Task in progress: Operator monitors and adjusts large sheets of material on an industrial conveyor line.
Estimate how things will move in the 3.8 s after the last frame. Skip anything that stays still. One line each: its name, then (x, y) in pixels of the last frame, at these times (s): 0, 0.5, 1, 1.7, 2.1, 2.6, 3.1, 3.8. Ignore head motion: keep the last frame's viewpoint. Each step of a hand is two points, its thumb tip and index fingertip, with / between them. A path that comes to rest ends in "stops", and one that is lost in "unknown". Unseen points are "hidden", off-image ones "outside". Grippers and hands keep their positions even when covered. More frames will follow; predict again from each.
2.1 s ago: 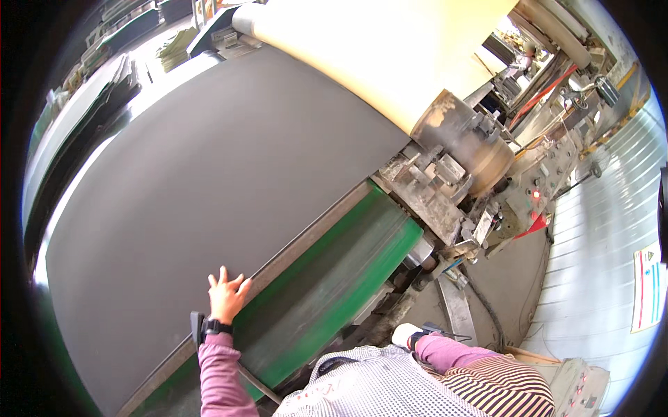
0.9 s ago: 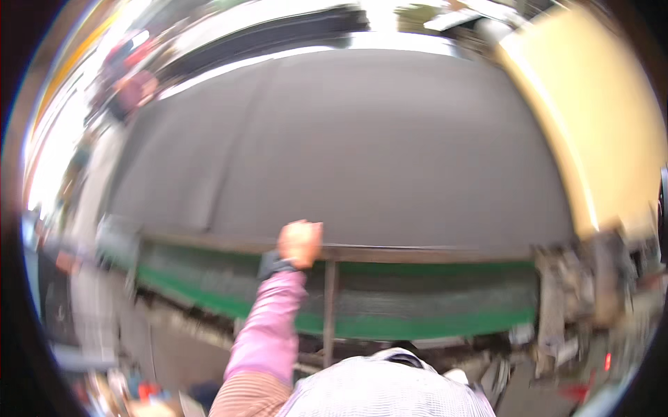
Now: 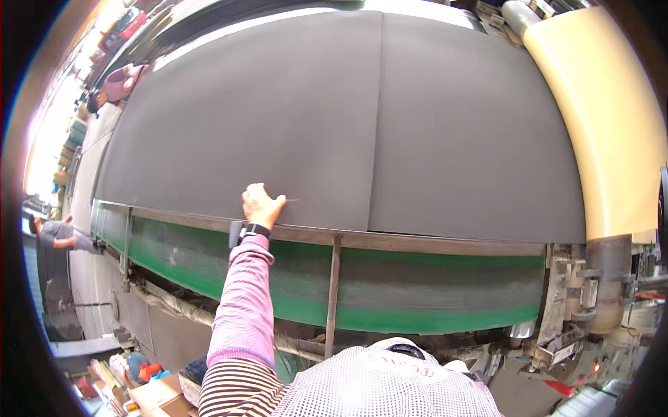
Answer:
large dark grey sheet: (245, 125) (306, 119) (422, 126) (497, 153) (491, 153) stops
large dark grey sheet: hidden hidden hidden hidden (158, 89) (158, 89) (158, 89) (273, 117)
left hand: (280, 197)/(261, 183) (307, 199)/(297, 186) (248, 197)/(243, 197) (390, 225)/(387, 206) (320, 210)/(316, 201) (391, 221)/(376, 224) (325, 213)/(318, 210) (242, 195)/(227, 188)
right hand: (441, 373)/(444, 374) (446, 339)/(446, 339) (471, 240)/(471, 240) (476, 320)/(477, 307) (451, 353)/(445, 345) (445, 360)/(449, 363) (430, 368)/(431, 371) (430, 269)/(432, 251)

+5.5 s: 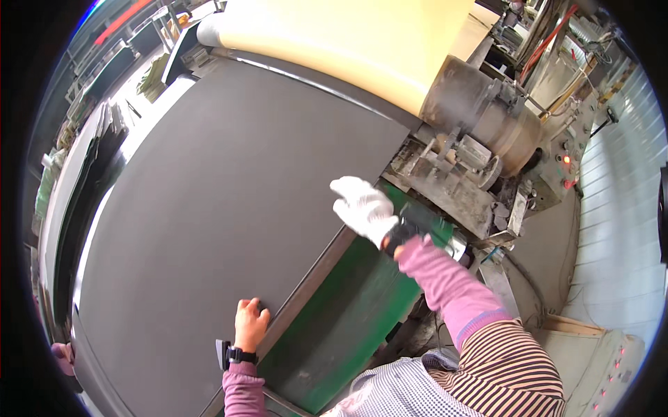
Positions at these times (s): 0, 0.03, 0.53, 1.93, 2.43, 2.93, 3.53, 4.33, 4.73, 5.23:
large dark grey sheet: (224, 208) (226, 208) (212, 236) (212, 236) (212, 236) (212, 236) (212, 236) hidden hidden hidden
large dark grey sheet: hidden hidden outside outside (139, 348) (160, 312) (208, 244) (209, 232) stops
left hand: (263, 314)/(257, 303) (268, 308)/(262, 297) (235, 340)/(221, 329) (220, 343)/(212, 341) (199, 395)/(191, 398) (210, 394)/(206, 391) (216, 385)/(210, 379) (228, 353)/(215, 347) (249, 345)/(249, 352) (264, 319)/(250, 318)
right hand: (344, 199)/(341, 187) (339, 209)/(335, 194) (361, 334)/(351, 322) (364, 368)/(357, 362) (244, 321)/(239, 294) (276, 282)/(273, 256) (347, 209)/(350, 195) (342, 348)/(334, 338) (368, 370)/(360, 365) (367, 363)/(360, 358)

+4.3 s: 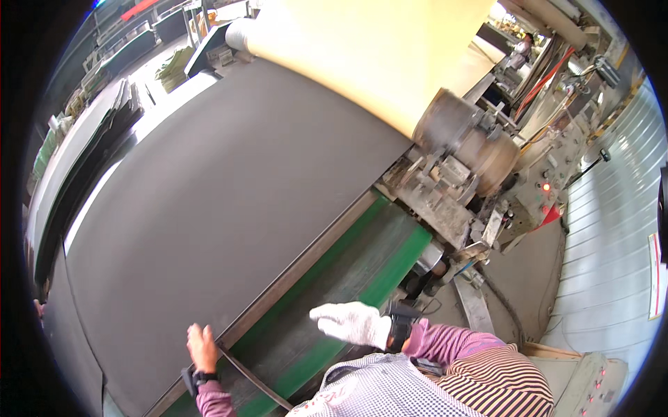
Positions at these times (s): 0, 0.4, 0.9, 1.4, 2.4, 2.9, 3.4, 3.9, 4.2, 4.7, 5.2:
large dark grey sheet: (65, 334) (65, 334) (65, 334) (65, 334) (149, 270) (189, 232) (230, 193) (212, 211) stops
left hand: (208, 332)/(196, 324) (231, 324)/(230, 332) (251, 299)/(237, 297) (244, 305)/(232, 301) (183, 370)/(177, 367) (178, 367)/(177, 371) (228, 320)/(221, 326) (207, 334)/(201, 328) (224, 330)/(221, 330) (218, 324)/(215, 327) (250, 298)/(244, 302)
right hand: (322, 325)/(315, 316) (343, 354)/(336, 350) (343, 348)/(337, 344) (325, 348)/(319, 343) (264, 268)/(267, 237) (326, 220)/(330, 211) (360, 179)/(362, 172) (334, 322)/(327, 313) (345, 347)/(338, 345) (347, 347)/(340, 342) (354, 349)/(347, 346)

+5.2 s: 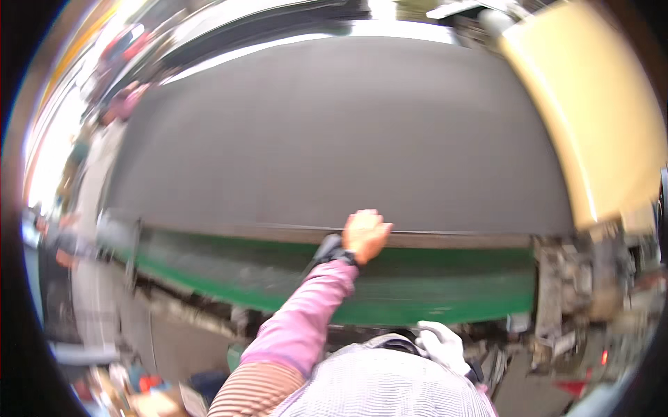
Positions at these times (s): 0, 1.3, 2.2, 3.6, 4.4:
large dark grey sheet: (177, 146) (272, 140) (396, 134) stops
large dark grey sheet: hidden hidden (174, 130) (174, 130) (235, 134)
left hand: (387, 227)/(377, 224) (304, 217)/(298, 219) (396, 228)/(391, 212) (310, 216)/(306, 217) (274, 205)/(257, 198)
right hand: (426, 335)/(421, 328) (436, 329)/(431, 323) (436, 335)/(434, 326) stops

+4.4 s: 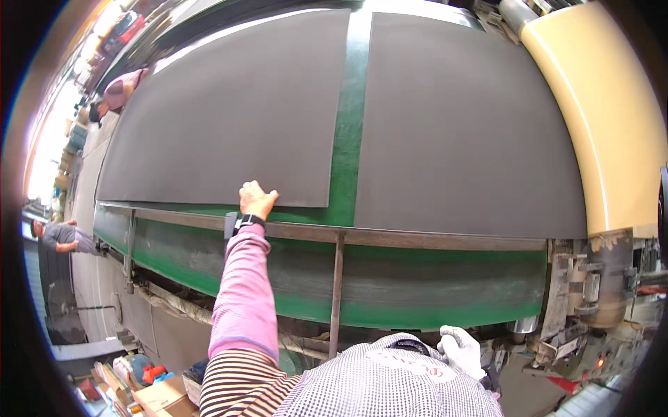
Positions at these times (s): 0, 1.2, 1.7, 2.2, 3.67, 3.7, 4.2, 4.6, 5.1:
large dark grey sheet: (230, 120) (463, 134) stops
large dark grey sheet: hidden hidden (178, 77) (178, 77) (259, 118) (255, 117) (308, 114) (369, 107) (492, 139)
left hand: (276, 194)/(258, 187) (305, 214)/(303, 206) (408, 228)/(408, 215) (291, 208)/(289, 211) (264, 182)/(249, 174) (258, 181)/(244, 173) (273, 206)/(265, 193) (233, 198)/(225, 187) (318, 214)/(316, 205)
right hand: (446, 340)/(444, 332) (449, 348)/(447, 339) (451, 344)/(449, 335) (445, 353)/(443, 342) (440, 341)/(439, 334) (441, 340)/(439, 333) (454, 289)/(457, 275) (455, 214)/(470, 195) (500, 223)/(513, 218)

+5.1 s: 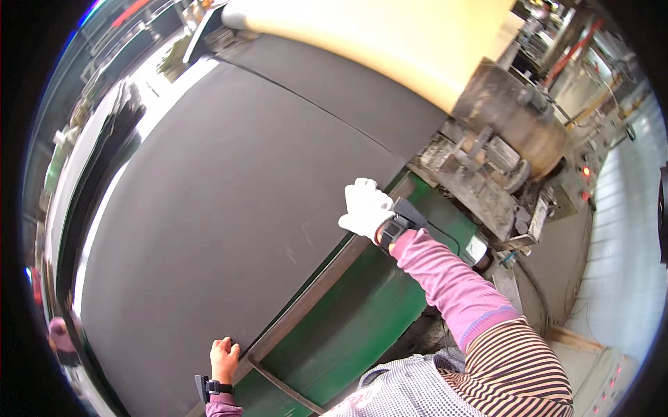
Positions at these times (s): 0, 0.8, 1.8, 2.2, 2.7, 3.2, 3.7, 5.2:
large dark grey sheet: (230, 208) (238, 220) (238, 220) (238, 220) (238, 220) (238, 220) (238, 220) hidden
large dark grey sheet with scuff mark: hidden hidden hidden hidden (134, 332) (149, 304) (211, 231) (196, 245)
left hand: (235, 346)/(229, 341) (240, 337)/(233, 329) (248, 333)/(240, 328) (291, 300)/(282, 292) (214, 361)/(198, 363) (213, 368)/(202, 367) (223, 366)/(218, 364) (301, 304)/(283, 298)
right hand: (349, 215)/(359, 196) (386, 313)/(378, 301) (404, 359)/(400, 349) (407, 301)/(400, 284) (275, 284)/(274, 254) (282, 279)/(280, 243) (346, 230)/(351, 221) (373, 360)/(362, 354)

